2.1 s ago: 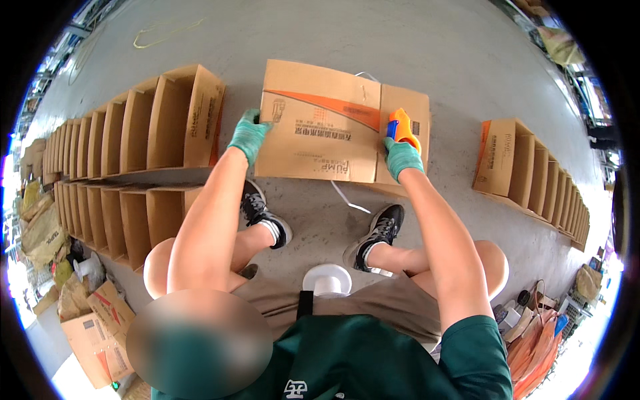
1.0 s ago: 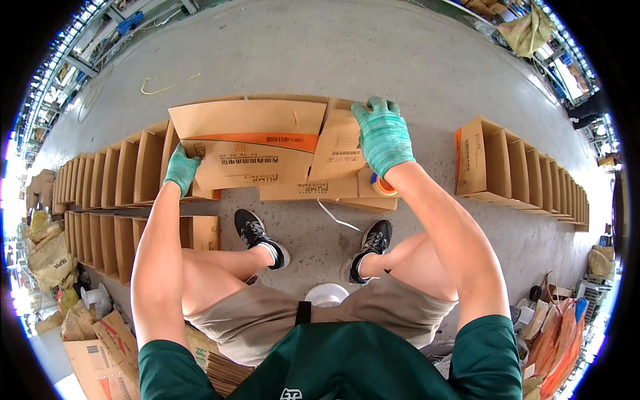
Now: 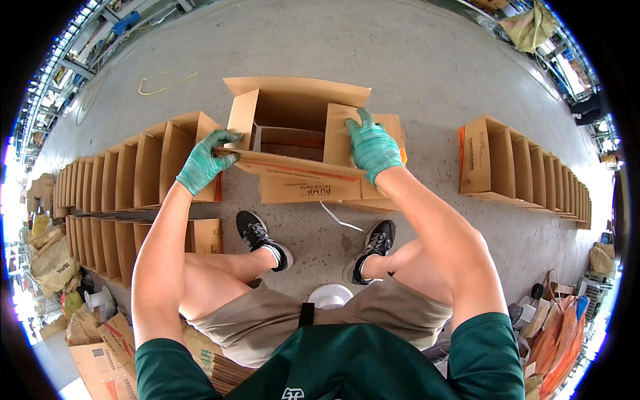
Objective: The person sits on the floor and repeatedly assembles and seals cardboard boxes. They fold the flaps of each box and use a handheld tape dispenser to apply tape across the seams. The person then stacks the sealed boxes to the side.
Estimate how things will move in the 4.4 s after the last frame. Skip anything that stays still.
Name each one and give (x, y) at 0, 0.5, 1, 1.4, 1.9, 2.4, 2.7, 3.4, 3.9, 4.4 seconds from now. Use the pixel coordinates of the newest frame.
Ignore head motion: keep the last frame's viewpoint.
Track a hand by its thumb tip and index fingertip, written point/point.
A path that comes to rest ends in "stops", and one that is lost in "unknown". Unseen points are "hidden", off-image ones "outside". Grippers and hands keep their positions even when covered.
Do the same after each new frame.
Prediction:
blue and orange tape dispenser: (403, 157) (403, 157) (403, 157) (403, 157) (403, 157) (403, 157) (396, 159) (312, 131) (316, 133) (305, 135)
printed cardboard box: (297, 135) (300, 135) (307, 137) (305, 146) (307, 148) (309, 149) (310, 149) (300, 155) (276, 149) (276, 149)
left hand: (235, 159)/(234, 133) (248, 140)/(227, 120) (251, 144)/(233, 133) (251, 146)/(234, 128) (246, 144)/(236, 131) (239, 147)/(232, 133) (243, 144)/(236, 130) (245, 145)/(233, 129) (289, 137)/(312, 153) (267, 138)/(275, 142)
right hand: (357, 147)/(352, 121) (361, 120)/(367, 111) (361, 113)/(380, 89) (358, 133)/(358, 120) (354, 136)/(359, 112) (381, 158)/(380, 150) (380, 172)/(381, 165) (337, 121)/(334, 116) (349, 123)/(352, 128) (341, 133)/(349, 132)

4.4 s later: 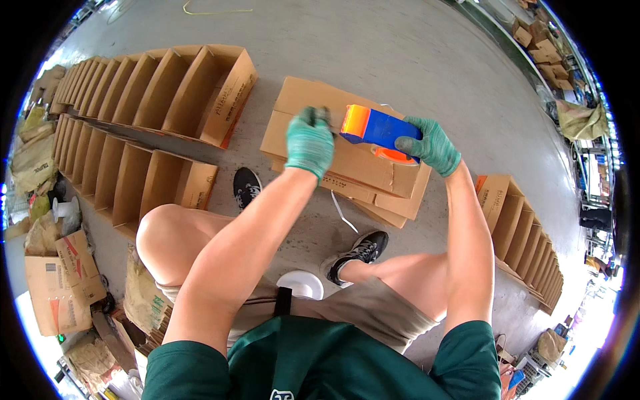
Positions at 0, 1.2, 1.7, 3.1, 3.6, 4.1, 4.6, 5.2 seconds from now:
blue and orange tape dispenser: (381, 132) (388, 138) (457, 175) hidden hidden (406, 172) stops
printed cardboard box: (338, 140) (335, 135) (349, 135) (341, 131) (346, 136) (393, 99) (490, 183) (475, 199)
left hand: (314, 107)/(320, 114) (288, 106)/(297, 94) (300, 110)/(292, 84) (304, 112)/(295, 85) (285, 100)/(279, 102) (237, 22)/(266, 21) (341, 90)/(349, 68) (280, 130)/(285, 120)
right hand: (397, 139)/(400, 139) (400, 145)/(410, 144) (459, 177)/(466, 171) (380, 106)/(388, 90) (414, 125)/(423, 117) (515, 133)/(480, 120) (488, 237)/(485, 234) (449, 215)/(451, 202)

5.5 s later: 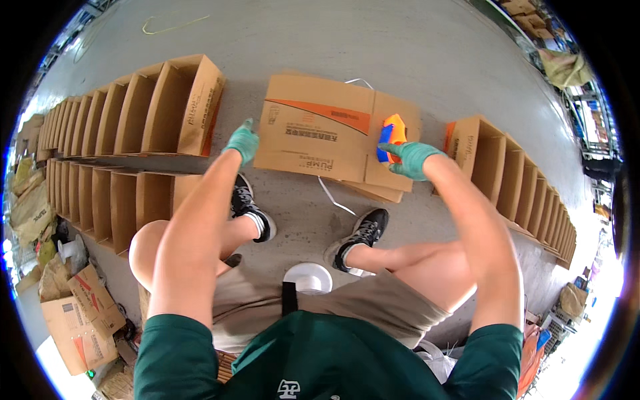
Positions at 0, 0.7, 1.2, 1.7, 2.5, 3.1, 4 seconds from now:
blue and orange tape dispenser: (392, 138) (397, 132) (396, 174) stops
printed cardboard box: (335, 130) (310, 118) (289, 101) (281, 114) (318, 101) (312, 117) (319, 121)
left hand: (255, 135)/(256, 126) (247, 112)/(247, 106) (188, 107)/(188, 90) (189, 116)/(183, 98) (247, 124)/(242, 79) (264, 106)/(234, 74) (250, 101)/(241, 79)
right hand: (398, 170)/(389, 148) (386, 156)/(388, 145) (389, 120)/(392, 102) (396, 123)/(393, 94) (373, 118)/(381, 101) (384, 94)/(387, 84) (387, 113)/(393, 96)

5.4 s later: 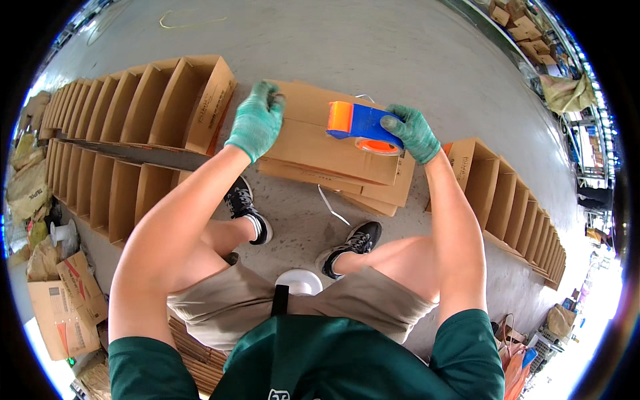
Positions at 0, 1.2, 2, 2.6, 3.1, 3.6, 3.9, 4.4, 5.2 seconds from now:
blue and orange tape dispenser: (366, 127) (339, 119) (383, 132) (423, 155) (401, 162) (396, 162) stops
printed cardboard box: (320, 138) (320, 138) (326, 132) (332, 131) (330, 130) (317, 130) (334, 132) (328, 131) (464, 123)
left hand: (285, 97)/(279, 95) (227, 104)/(234, 108) (265, 107)/(271, 92) (279, 112)/(270, 88) (278, 113)/(267, 88) (279, 116)/(266, 91) (283, 113)/(273, 87) (264, 105)/(258, 116) (378, 34)/(376, 11)
right hand: (380, 120)/(379, 122) (348, 125)/(362, 123) (393, 135)/(405, 137) (421, 152)/(423, 139) (398, 171)/(402, 165) (398, 142)/(400, 140) (301, 98)/(308, 75) (404, 113)/(396, 114) (493, 202)/(489, 196)

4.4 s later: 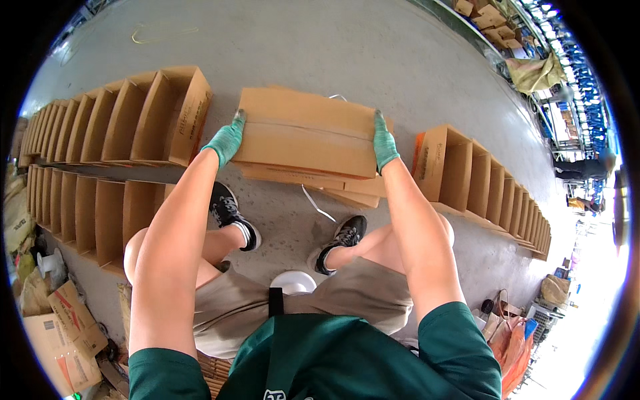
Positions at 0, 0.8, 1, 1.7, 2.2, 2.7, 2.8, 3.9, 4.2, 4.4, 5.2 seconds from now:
blue and orange tape dispenser: (374, 156) (374, 156) (374, 156) (374, 156) (374, 156) (374, 156) (374, 156) (379, 152) (383, 165) (378, 181) (378, 181)
printed cardboard box: (440, 165) (440, 165) (440, 165) (462, 170) (479, 182) (483, 186) stops
printed cardboard box: (307, 133) (436, 114) (431, 157) (421, 158) (451, 175) (461, 181) stops
printed cardboard box: (315, 181) (315, 181) (315, 181) (315, 181) (315, 181) (315, 181) (315, 181) (295, 127) (285, 125) (286, 128) (294, 127)
row of nested cardboard boxes: (503, 196) (503, 196) (503, 196) (510, 201) (514, 201) stops
left hand: (244, 113)/(238, 125) (359, 38)/(354, 17) (330, 64)/(331, 47) (313, 77)/(314, 61) (315, 99)/(308, 83) (292, 120)/(291, 106) (279, 125)/(279, 113) (224, 122)/(221, 117) (196, 124)/(195, 111) (194, 129)/(193, 113) (200, 100)/(196, 99)
right hand: (378, 109)/(370, 110) (471, 182)/(466, 177) (448, 197)/(440, 199) (428, 166)/(434, 145) (459, 164)/(468, 175) (441, 168)/(441, 157) (424, 164)/(423, 153) (360, 164)/(360, 157) (363, 170)/(365, 165) (375, 128)/(379, 109) (371, 137)/(365, 129)

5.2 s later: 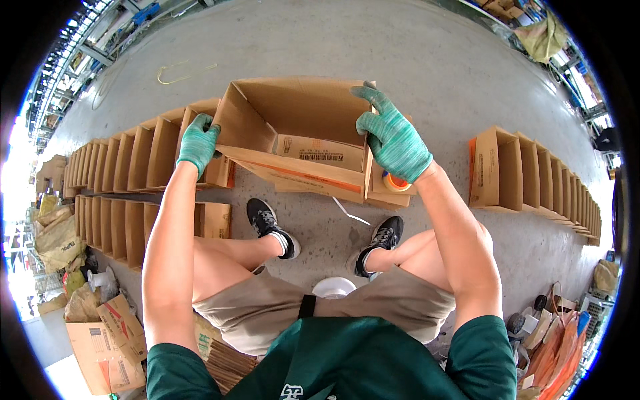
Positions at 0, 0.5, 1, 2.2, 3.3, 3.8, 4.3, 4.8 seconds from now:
blue and orange tape dispenser: (396, 181) (396, 181) (396, 181) (409, 146) (350, 131) (345, 130) (333, 131) (337, 132)
printed cardboard box: (297, 135) (322, 137) (320, 135) (322, 144) (287, 141) (287, 141) (287, 141) (297, 142)
left hand: (221, 126)/(218, 125) (266, 160)/(268, 142) (279, 143)/(253, 113) (264, 139)/(254, 122) (302, 124)/(323, 145) (276, 130)/(280, 133) (250, 141)/(256, 144) (270, 135)/(271, 120)
right hand: (373, 131)/(364, 125) (366, 136)/(366, 126) (373, 108)/(379, 100) (396, 156)/(395, 151) (366, 126)/(369, 132) (356, 131)/(363, 131) (343, 131)/(360, 135) (343, 133)/(360, 136)

